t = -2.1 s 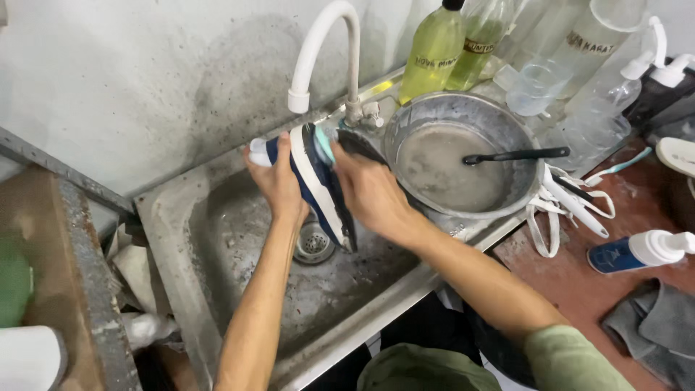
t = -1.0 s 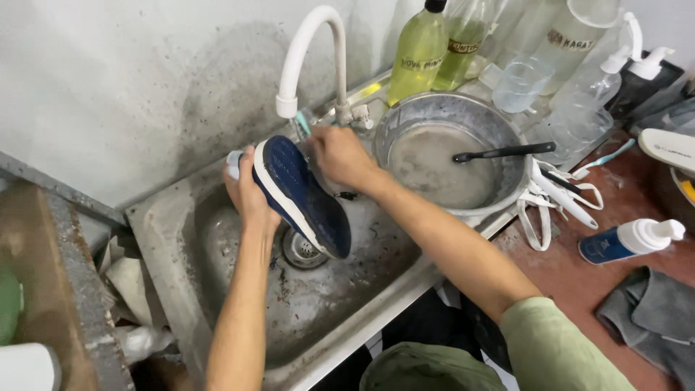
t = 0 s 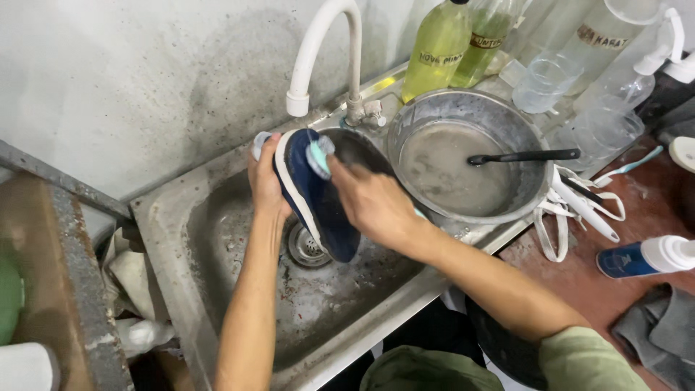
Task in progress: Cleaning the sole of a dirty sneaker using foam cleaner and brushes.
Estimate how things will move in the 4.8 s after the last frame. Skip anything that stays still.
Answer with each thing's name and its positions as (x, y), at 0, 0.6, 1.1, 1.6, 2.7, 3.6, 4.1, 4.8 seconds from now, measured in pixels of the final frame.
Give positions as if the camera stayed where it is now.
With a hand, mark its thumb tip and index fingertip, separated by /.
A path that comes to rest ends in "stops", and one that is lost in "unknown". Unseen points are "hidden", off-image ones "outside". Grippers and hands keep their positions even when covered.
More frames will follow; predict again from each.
teal long-handled brush: (370, 188) (388, 175) (376, 183) (360, 199) (362, 207) (360, 209) (379, 223) (381, 193)
right hand: (338, 189)/(328, 170) (352, 174)/(326, 143) (347, 184)/(327, 151) (322, 179)/(320, 179) (330, 173)/(321, 178) (335, 205)/(328, 184) (341, 217)/(335, 207) (351, 189)/(339, 172)

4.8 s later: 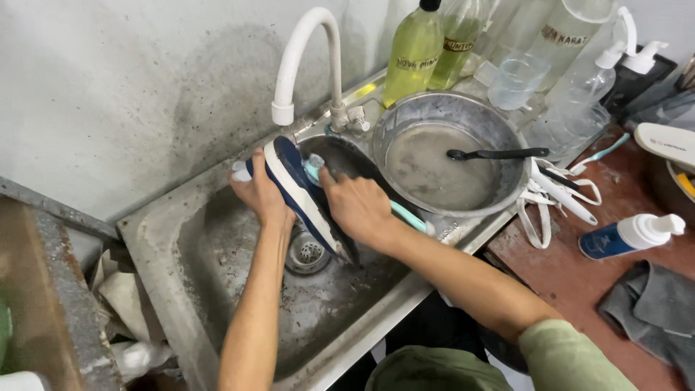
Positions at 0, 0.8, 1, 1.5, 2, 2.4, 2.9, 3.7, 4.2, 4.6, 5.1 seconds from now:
navy and white sneaker: (304, 200) (302, 198) (297, 198) (297, 198) (298, 183) (287, 183) (288, 180) (289, 182) (299, 184) (287, 192) (278, 173)
teal long-handled brush: (369, 197) (350, 183) (354, 185) (360, 190) (352, 194) (348, 208) (353, 200) (360, 224) (356, 188) (357, 196) (356, 202)
left hand: (269, 147)/(250, 160) (258, 153)/(257, 160) (249, 147)/(256, 160) (236, 141)/(260, 150) (250, 135)/(252, 146) (237, 139)/(241, 153) (248, 137)/(240, 151) (237, 143)/(233, 159) (233, 142)/(246, 137) (203, 140)/(241, 161) (239, 169)/(220, 153)
right hand: (339, 194)/(327, 179) (328, 171)/(328, 172) (333, 168)/(335, 181) (343, 172)/(335, 161) (333, 184)/(328, 163) (323, 197)/(315, 176) (328, 195)/(323, 190) (334, 215)/(322, 205) (326, 160)/(320, 163) (332, 170)/(323, 166) (330, 180)/(321, 176)

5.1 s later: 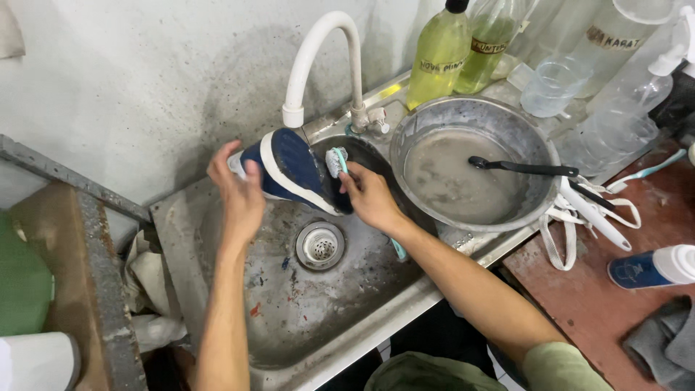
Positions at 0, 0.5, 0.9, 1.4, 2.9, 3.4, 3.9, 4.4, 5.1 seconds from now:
navy and white sneaker: (291, 173) (298, 204) (305, 208) (302, 207) (305, 190) (306, 193) (301, 193) (320, 218) (315, 201)
teal long-handled brush: (369, 204) (373, 207) (385, 207) (379, 205) (382, 175) (402, 185) (391, 169) (431, 146) (479, 166)
left hand: (254, 167)/(239, 151) (317, 231)/(258, 170) (320, 239)/(278, 184) (325, 230)/(277, 184) (327, 216)/(281, 167) (323, 218)/(280, 167) (317, 216)/(267, 168) (323, 254)/(312, 178) (266, 145)/(301, 143)
right hand: (344, 181)/(336, 176) (329, 198)/(325, 201) (345, 200)/(337, 198) (344, 199)/(337, 202) (337, 178)/(347, 192) (345, 192)/(353, 206) (330, 180)/(347, 191) (369, 142)/(370, 150) (444, 153)/(431, 146)

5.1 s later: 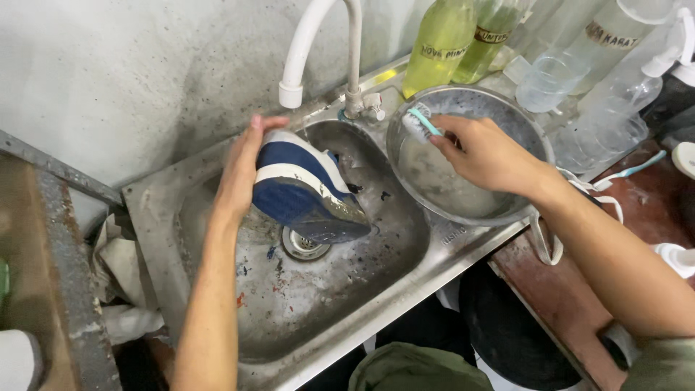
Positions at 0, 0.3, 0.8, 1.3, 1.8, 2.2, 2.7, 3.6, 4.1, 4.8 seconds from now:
navy and white sneaker: (307, 189) (318, 190) (315, 213) (285, 212) (289, 216) (333, 219) (329, 217) (329, 216) (327, 216) (295, 244)
teal long-handled brush: (478, 159) (501, 165) (512, 201) (510, 197) stops
black brush: (515, 167) (515, 167) (515, 167) (515, 167) (511, 166) (497, 143) (449, 114) (372, 151) (502, 121) (353, 158)
left hand: (257, 126)/(294, 126) (288, 127)/(309, 123) (250, 124)/(292, 143) (207, 123)/(256, 155) (199, 118)/(258, 145) (274, 125)/(295, 139) (269, 130)/(295, 123) (275, 143)/(278, 151) (276, 135)/(287, 140) (236, 166)/(255, 175)
right hand: (442, 144)/(428, 136) (461, 156)/(449, 143) (486, 202)/(461, 191) (482, 197)/(477, 174) (511, 176)/(484, 162) (489, 156)/(477, 139) (436, 126)/(428, 111) (347, 151)/(356, 146) (481, 131)/(486, 130) (321, 195)/(322, 189)

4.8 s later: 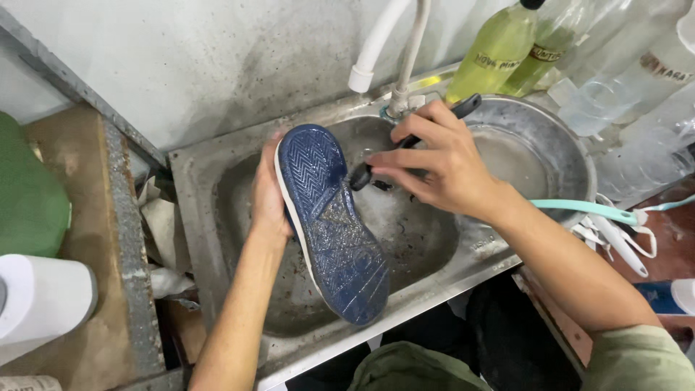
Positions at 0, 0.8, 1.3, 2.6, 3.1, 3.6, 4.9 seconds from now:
navy and white sneaker: (332, 223) (343, 222) (344, 222) (342, 221) (343, 223) (345, 223) (352, 145)
black brush: (415, 140) (386, 104) (371, 129) (361, 168) (360, 136) (367, 169) (551, 136)
left hand: (288, 140)/(303, 152) (294, 143)/(308, 146) (297, 142)/(307, 151) (297, 142)/(308, 154) (298, 140)/(311, 153) (307, 141)/(317, 157) (290, 62)/(309, 72)
right hand: (374, 174)/(375, 169) (353, 127)/(360, 128) (345, 163)/(363, 168) (339, 209)/(359, 211) (334, 182)/(352, 180) (345, 194)/(363, 199) (535, 151)/(527, 148)

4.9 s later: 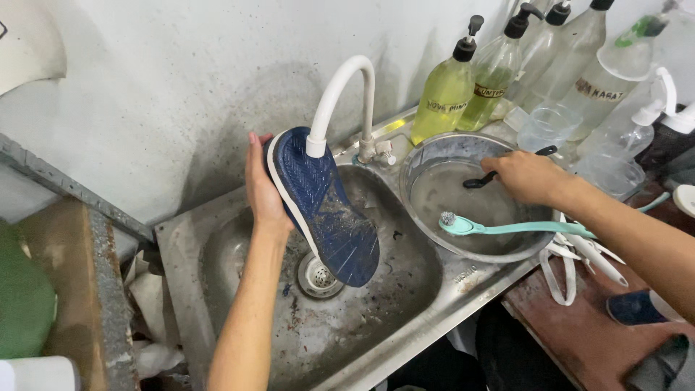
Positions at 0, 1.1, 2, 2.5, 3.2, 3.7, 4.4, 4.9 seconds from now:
navy and white sneaker: (323, 204) (317, 185) (312, 288) (309, 286) (313, 286) (314, 284) (315, 288) (320, 289)
black brush: (510, 168) (510, 168) (387, 185) (352, 214) (343, 203) (340, 208) (314, 250) (308, 207)
left hand: (255, 141)/(276, 144) (234, 135)/(258, 137) (235, 215)/(254, 220) (233, 222)/(245, 228) (243, 220)/(254, 226) (243, 222)/(253, 228) (253, 219)/(267, 226) (254, 218)/(267, 227)
right hand: (500, 183)/(493, 181) (496, 184)/(489, 184) (353, 190)/(357, 188) (327, 222)/(337, 223) (318, 214)/(330, 218) (314, 219)/(331, 222) (284, 299)/(306, 297) (278, 244)/(299, 242)

